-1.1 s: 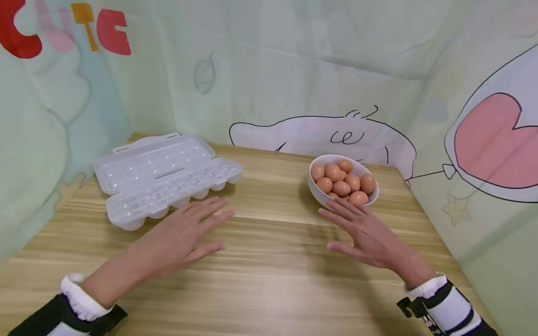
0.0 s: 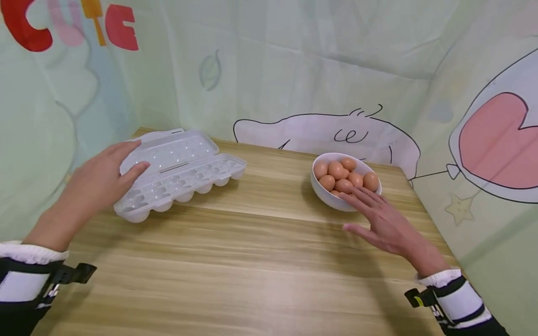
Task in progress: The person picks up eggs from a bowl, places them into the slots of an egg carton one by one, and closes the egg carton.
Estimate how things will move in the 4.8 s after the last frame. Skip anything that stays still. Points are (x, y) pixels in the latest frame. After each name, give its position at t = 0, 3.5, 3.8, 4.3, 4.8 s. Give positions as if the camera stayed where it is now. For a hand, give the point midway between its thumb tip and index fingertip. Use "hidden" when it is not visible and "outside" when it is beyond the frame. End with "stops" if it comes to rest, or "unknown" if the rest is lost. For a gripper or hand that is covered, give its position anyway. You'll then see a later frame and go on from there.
white plastic egg carton: (171, 173) (175, 171) (180, 170) (194, 174) (216, 175)
left hand: (138, 154) (103, 150) (107, 147) (127, 145) (154, 140)
right hand: (330, 210) (380, 199) (381, 199) unknown

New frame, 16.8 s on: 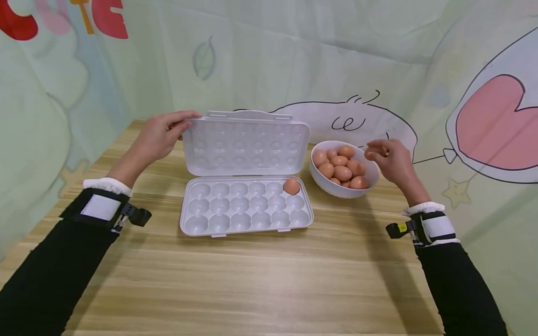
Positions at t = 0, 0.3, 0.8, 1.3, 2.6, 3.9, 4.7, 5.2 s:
brown egg: (373, 153) (363, 148) (333, 156) (313, 170) (297, 196) stops
right hand: (355, 150) (348, 146) (321, 155) (300, 173) (283, 197) (281, 198) (290, 180) unknown

